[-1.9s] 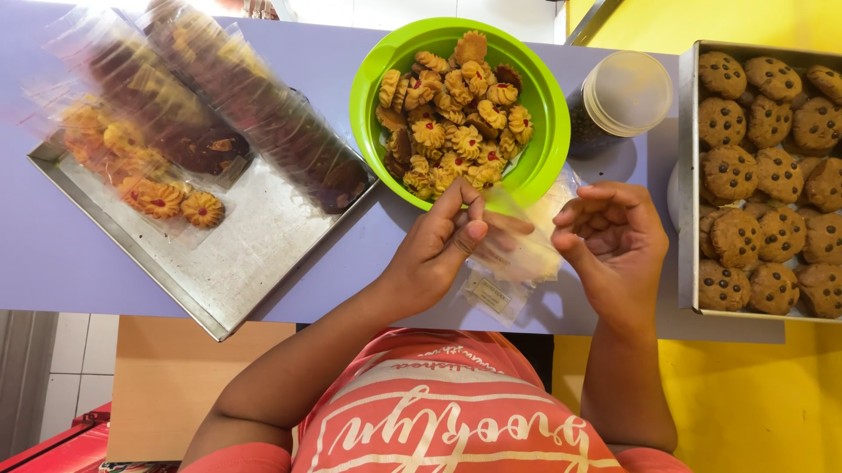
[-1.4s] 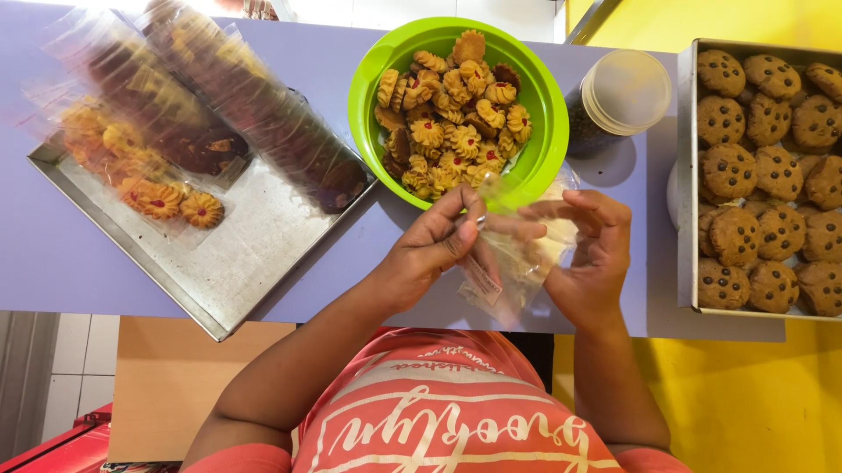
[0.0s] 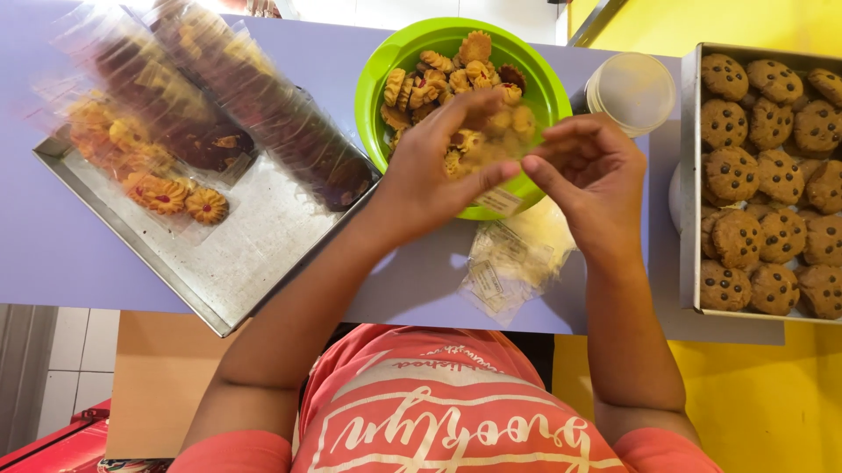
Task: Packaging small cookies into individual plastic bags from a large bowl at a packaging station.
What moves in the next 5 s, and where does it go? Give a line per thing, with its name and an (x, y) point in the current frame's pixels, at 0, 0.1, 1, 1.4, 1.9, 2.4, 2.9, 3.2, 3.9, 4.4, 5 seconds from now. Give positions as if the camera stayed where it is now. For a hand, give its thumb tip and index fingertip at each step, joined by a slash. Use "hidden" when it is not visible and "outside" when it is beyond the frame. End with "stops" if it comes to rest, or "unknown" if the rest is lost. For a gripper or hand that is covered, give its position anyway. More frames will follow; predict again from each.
small clear plastic bag with label: (497, 164) (489, 158) (484, 139) (469, 134) (469, 117) (469, 116) (467, 114) (468, 116) (483, 96) (480, 99) (472, 99)
left hand: (521, 172)/(504, 96) (508, 125)/(515, 129) (483, 107)/(479, 91) (480, 100)/(481, 95) (471, 90)/(461, 107) (466, 87)/(463, 102) (463, 83)/(460, 96) (466, 86)/(464, 83) (486, 114)/(497, 68) (491, 125)/(494, 67) (491, 123)/(490, 57)
right hand: (520, 159)/(548, 139) (501, 151)/(531, 124) (501, 88)/(502, 81) (483, 98)/(486, 100) (477, 106)/(483, 107) (479, 113)/(482, 113) (476, 112)/(472, 106) (486, 106)/(486, 111) (498, 93)/(506, 95) (498, 102)/(520, 76) (486, 108)/(500, 86)

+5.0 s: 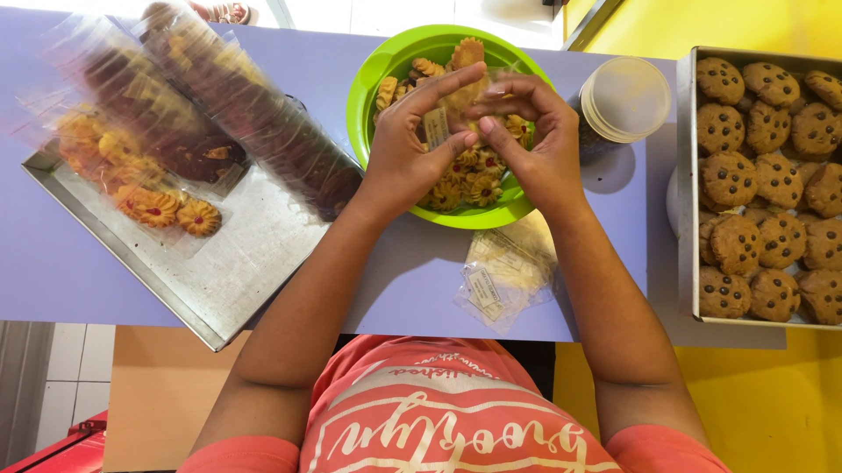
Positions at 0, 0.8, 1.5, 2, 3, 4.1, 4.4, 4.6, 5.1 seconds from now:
small clear plastic bag with label: (463, 110) (470, 110) (462, 111) (462, 113) (465, 104) (476, 115) (476, 117) (478, 117) (476, 127)
chocolate chip cookie: (728, 179) (728, 179) (720, 179) (716, 179) (682, 102) (512, 116) (497, 119) (491, 122) (476, 140)
left hand: (483, 134)/(480, 68) (473, 117)/(481, 92) (469, 118)/(475, 93) (468, 120)/(476, 93) (467, 115)/(476, 87) (487, 134)/(496, 79) (489, 139)/(496, 77) (494, 145)/(498, 76) (483, 138)/(444, 38)
right hand: (477, 119)/(491, 96) (506, 96)/(517, 100) (717, 202)/(702, 144) (705, 203)/(717, 158) (662, 109)/(724, 72) (521, 117)/(555, 90) (518, 120)/(535, 103) (515, 124)/(530, 109) (501, 132)/(520, 114)

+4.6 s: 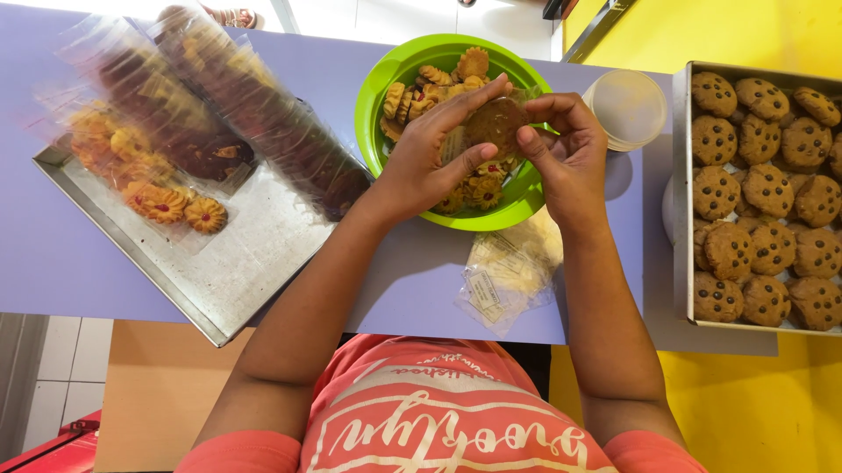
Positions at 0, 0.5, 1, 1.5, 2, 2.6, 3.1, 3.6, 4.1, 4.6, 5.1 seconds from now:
small clear plastic bag with label: (484, 121) (482, 130) (484, 125) (477, 103) (488, 139) (481, 152) (481, 153) (482, 158) (481, 165) (199, 164) (230, 165)
chocolate chip cookie: (496, 126) (482, 143) (475, 134) (448, 127) (461, 143) (475, 161) (476, 161) (479, 166) (478, 170) (207, 178) (235, 163)
left hand: (499, 148)/(504, 82) (489, 141)/(455, 45) (493, 146)/(465, 54) (478, 115)/(470, 122) (468, 171)/(523, 125) (486, 128)/(478, 123) (491, 140)/(466, 136) (491, 139)/(483, 133) (489, 145)/(469, 143) (176, 137)/(127, 172) (190, 153)/(180, 175)
right hand: (519, 129)/(534, 115) (506, 136)/(524, 120) (506, 134)/(537, 122) (525, 131)/(530, 110) (524, 123)/(548, 112) (515, 131)/(539, 114) (499, 141)/(537, 107) (516, 127)/(529, 121) (511, 128)/(519, 119) (536, 117)/(543, 117) (532, 118)/(540, 117)

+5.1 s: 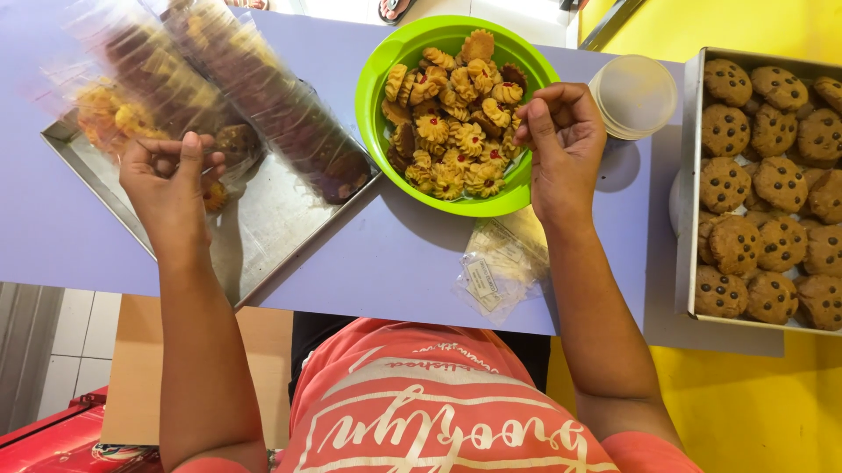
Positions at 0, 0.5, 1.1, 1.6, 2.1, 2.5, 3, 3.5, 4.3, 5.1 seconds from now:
small clear plastic bag with label: hidden hidden hidden (511, 266) (477, 164) (470, 101) (462, 123) stops
left hand: (189, 131)/(179, 153) (186, 152)/(151, 133) (500, 295)/(493, 245) (473, 253)/(485, 256) (468, 151)/(471, 143) (467, 67)/(475, 68) (478, 92)/(470, 95) (463, 74)/(473, 77) (478, 91)/(470, 84) (444, 60)/(451, 80)
right hand: (532, 102)/(541, 102) (526, 104)/(534, 104) (527, 105)/(523, 107) (522, 106)/(520, 109) (526, 102)/(521, 103) (533, 53)/(509, 53) (483, 92)/(499, 77) (485, 87)/(491, 78) (483, 94)/(496, 87) (496, 83)/(508, 82)

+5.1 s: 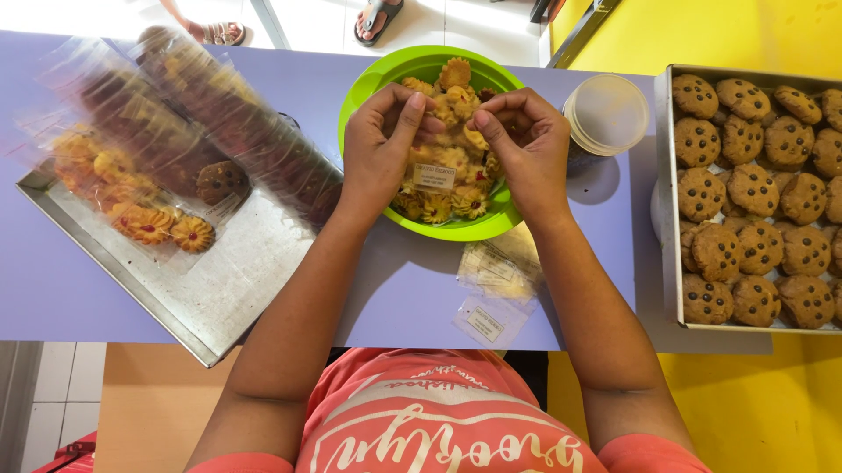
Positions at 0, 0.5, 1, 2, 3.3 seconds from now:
small clear plastic bag with label: (441, 152) (457, 116) (460, 115) (447, 143) (460, 120)
left hand: (421, 96)/(429, 113) (416, 95)/(428, 101) (396, 103)/(390, 65) (448, 128)/(460, 99) (415, 139)/(457, 115)
right hand: (473, 114)/(484, 112) (504, 97)/(517, 101) (502, 98)/(511, 101) (452, 129)/(457, 115) (480, 112)/(494, 119)

